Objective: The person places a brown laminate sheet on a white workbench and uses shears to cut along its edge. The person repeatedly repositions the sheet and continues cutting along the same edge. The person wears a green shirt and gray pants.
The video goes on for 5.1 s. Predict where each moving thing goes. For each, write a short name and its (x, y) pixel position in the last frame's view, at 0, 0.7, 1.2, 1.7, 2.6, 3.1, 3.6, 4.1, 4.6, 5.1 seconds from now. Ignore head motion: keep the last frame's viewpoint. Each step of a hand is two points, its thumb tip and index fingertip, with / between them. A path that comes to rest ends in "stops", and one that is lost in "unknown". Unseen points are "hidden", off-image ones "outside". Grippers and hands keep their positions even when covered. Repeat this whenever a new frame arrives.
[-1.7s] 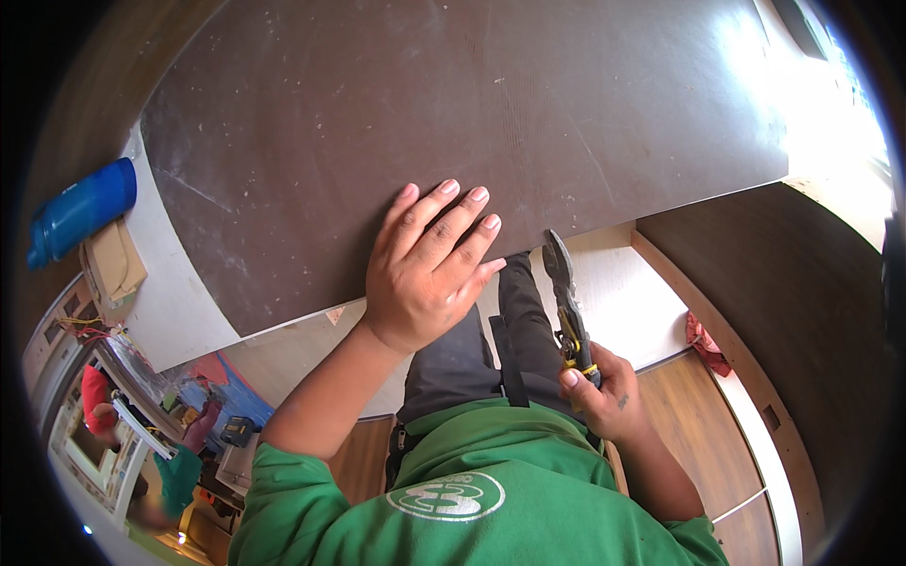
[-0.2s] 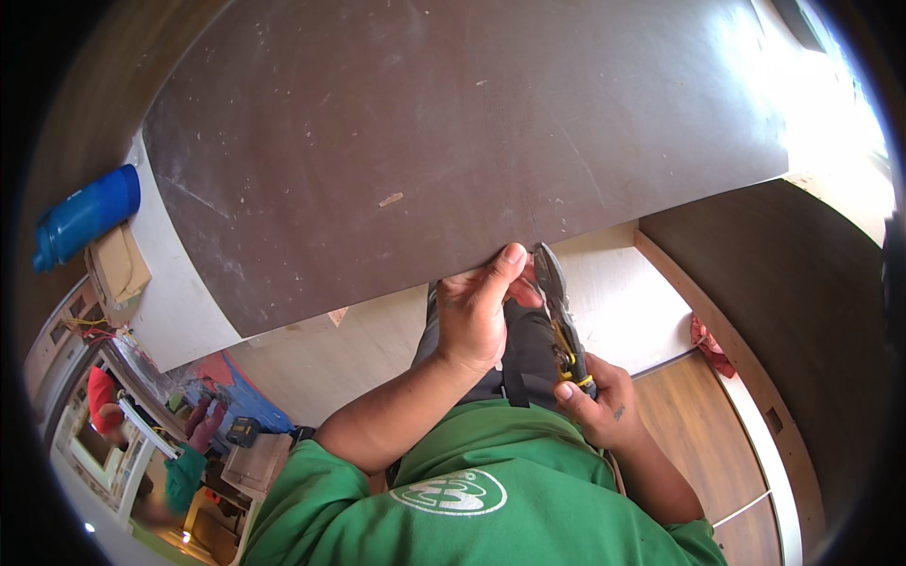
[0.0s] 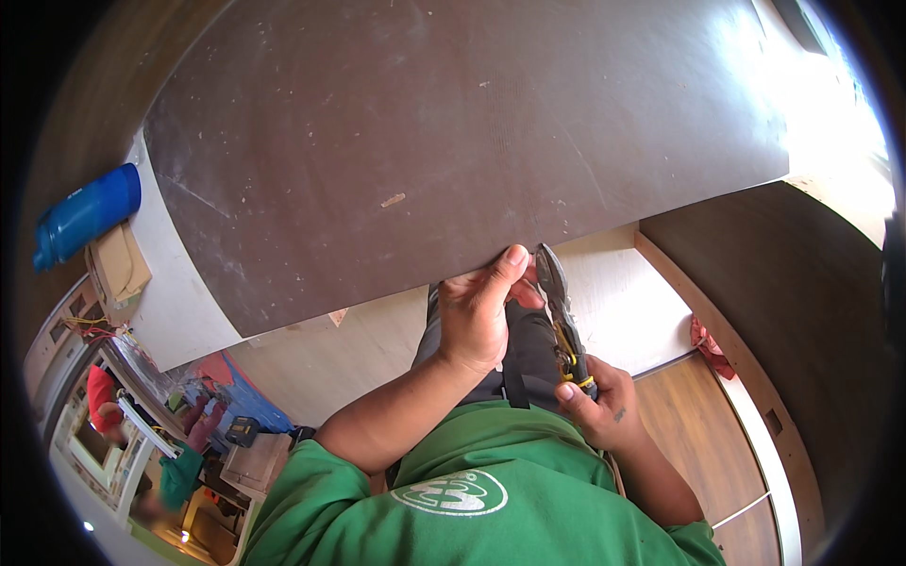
left hand: (511, 247)/(525, 254) (512, 248)/(525, 250) (511, 249)/(525, 252) (507, 247)/(522, 257) (502, 241)/(520, 271) (502, 243)/(520, 273) (502, 248)/(520, 273) (504, 250)/(521, 274) (504, 251)/(522, 280) (504, 254)/(523, 284)

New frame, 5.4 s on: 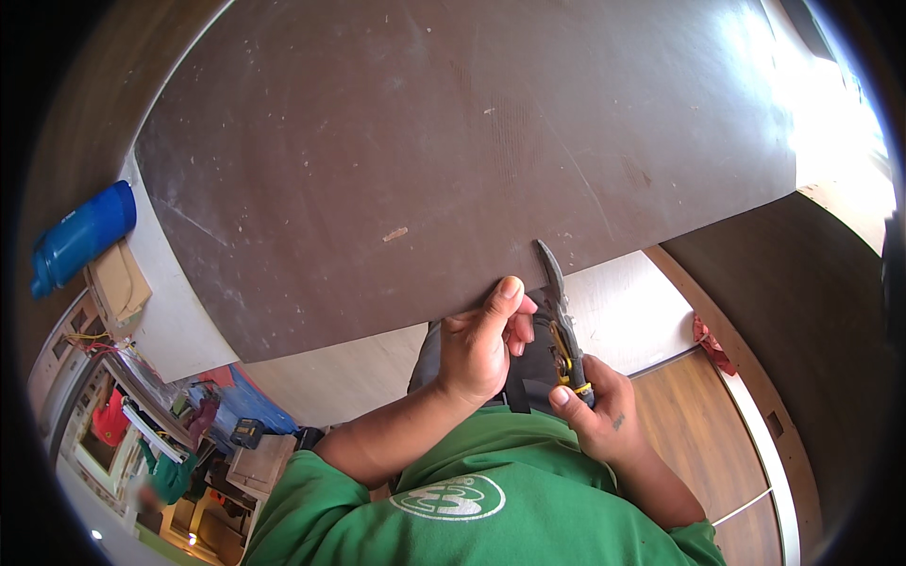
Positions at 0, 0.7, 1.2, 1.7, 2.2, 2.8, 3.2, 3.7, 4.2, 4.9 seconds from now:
left hand: (505, 280)/(526, 311) (516, 329)/(508, 302) (475, 300)/(500, 251) (476, 298)/(501, 250) (476, 299)/(501, 251) (477, 300)/(501, 253) (478, 301)/(501, 254) stops

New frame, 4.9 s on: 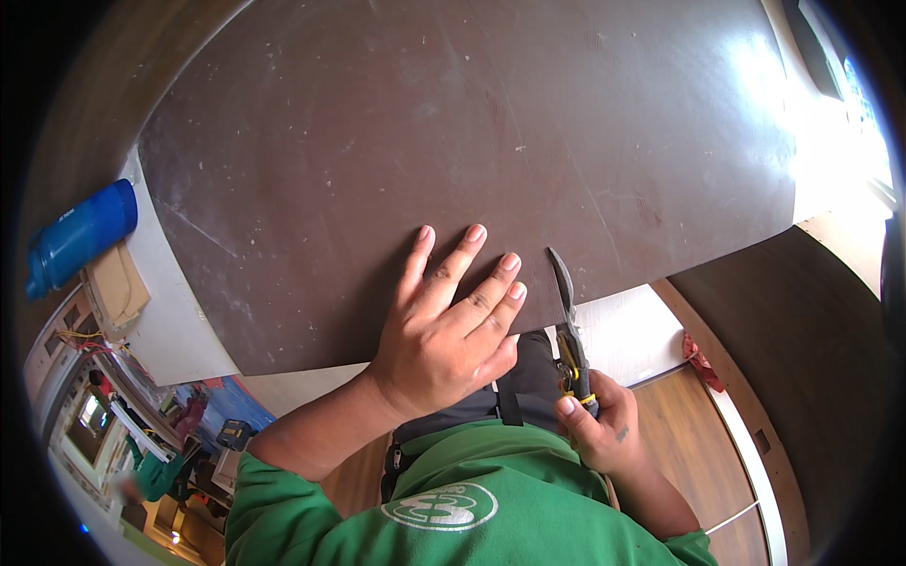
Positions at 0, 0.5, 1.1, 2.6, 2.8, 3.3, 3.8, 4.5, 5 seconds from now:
brown laminate sheet: (469, 164) (470, 164) (470, 163) (647, 98) (677, 55) outside hidden (509, 91) (450, 95)
yellow and black shears: (571, 333) (570, 330) (570, 327) (644, 413) (654, 419) (675, 415) (706, 351) (635, 343) (650, 322)
left hand: (494, 333)/(517, 290) (494, 332)/(517, 292) (497, 336)/(516, 296) (444, 278)/(415, 248) (400, 241)/(367, 194) unknown
right hand: (554, 401)/(563, 403) (552, 399)/(561, 397) (551, 396)/(560, 398) (633, 477)/(630, 447) (642, 478)/(637, 448) (651, 474)/(650, 432) (704, 378)/(679, 353) (626, 355)/(623, 367) (638, 357)/(642, 351)

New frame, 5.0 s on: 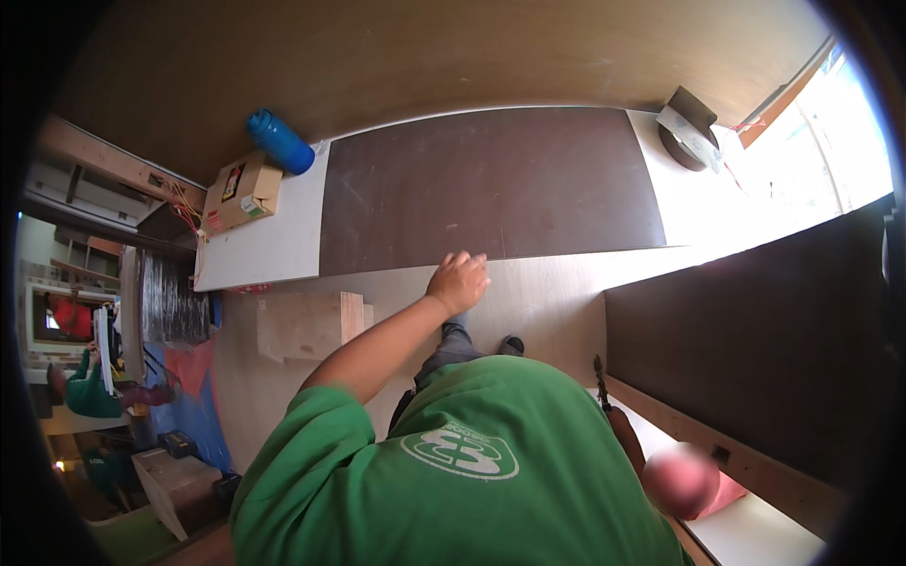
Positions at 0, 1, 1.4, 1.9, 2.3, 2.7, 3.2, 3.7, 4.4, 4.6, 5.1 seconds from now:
brown laminate sheet: (484, 184) (484, 188) (487, 184) (487, 196) (487, 214) (482, 217) stops
yellow and black shears: (602, 388) (575, 338) (553, 332) (531, 315) (517, 312) (518, 308) stops
left hand: (481, 288)/(480, 274) (468, 271)/(467, 221) (461, 274)/(467, 228) (467, 277)/(480, 238) (465, 281)/(485, 256) (464, 282)/(485, 256) (464, 280)/(487, 256) (465, 283)/(486, 260) stops
right hand: (592, 418)/(595, 417) (561, 372)/(568, 364) (536, 363)/(546, 353) (514, 336)/(522, 345) (508, 329)/(515, 346) (508, 325)/(513, 343) (504, 317)/(506, 335) (511, 312)/(506, 332) stops

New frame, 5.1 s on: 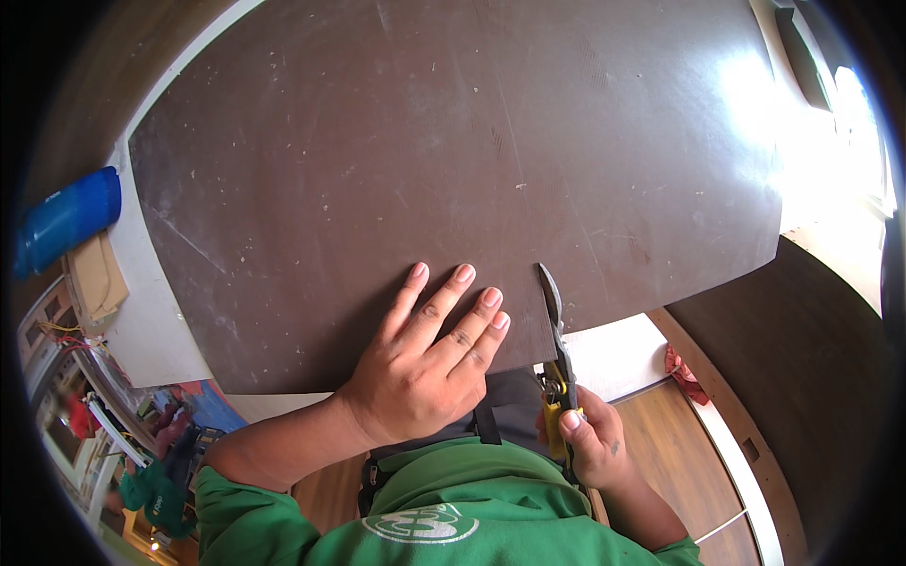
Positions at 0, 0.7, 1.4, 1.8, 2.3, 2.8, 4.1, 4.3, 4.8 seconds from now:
left hand: (462, 364)/(498, 319) (464, 374)/(500, 328) (464, 369)/(499, 323) (464, 370)/(499, 326) (464, 372)/(500, 325) (464, 379)/(500, 330) stops
right hand: (563, 412)/(549, 417) (565, 420)/(548, 419) (564, 410)/(548, 413) (565, 410)/(549, 413) (562, 408)/(550, 415) (566, 411)/(549, 416) (560, 408)/(548, 414) (560, 407)/(549, 414) (559, 410)/(544, 397)

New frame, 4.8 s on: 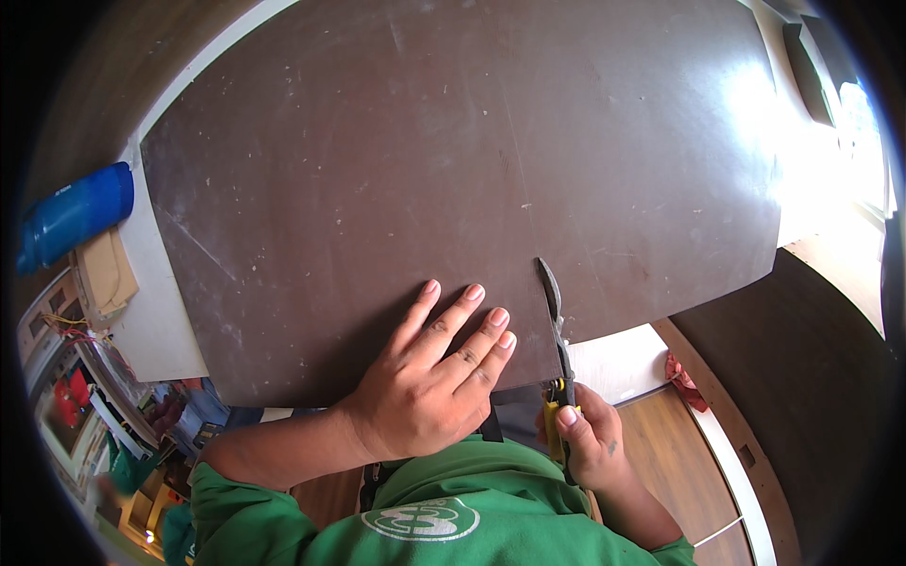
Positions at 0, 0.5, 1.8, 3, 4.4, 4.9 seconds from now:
brown laminate sheet: (467, 200) (465, 200) (474, 200) (470, 222) stops
yellow and black shears: (561, 361) (561, 362) (562, 379) (562, 357) stops
left hand: (466, 384)/(504, 338) (469, 387)/(503, 341) (462, 363)/(503, 327) (501, 388)/(522, 353) (499, 394)/(519, 361) (500, 407)/(519, 363)
right hand: (558, 412)/(544, 399) (556, 411)/(543, 402) (543, 447)/(548, 399) (549, 415)/(544, 417) (542, 416)/(547, 424) (538, 416)/(547, 428)

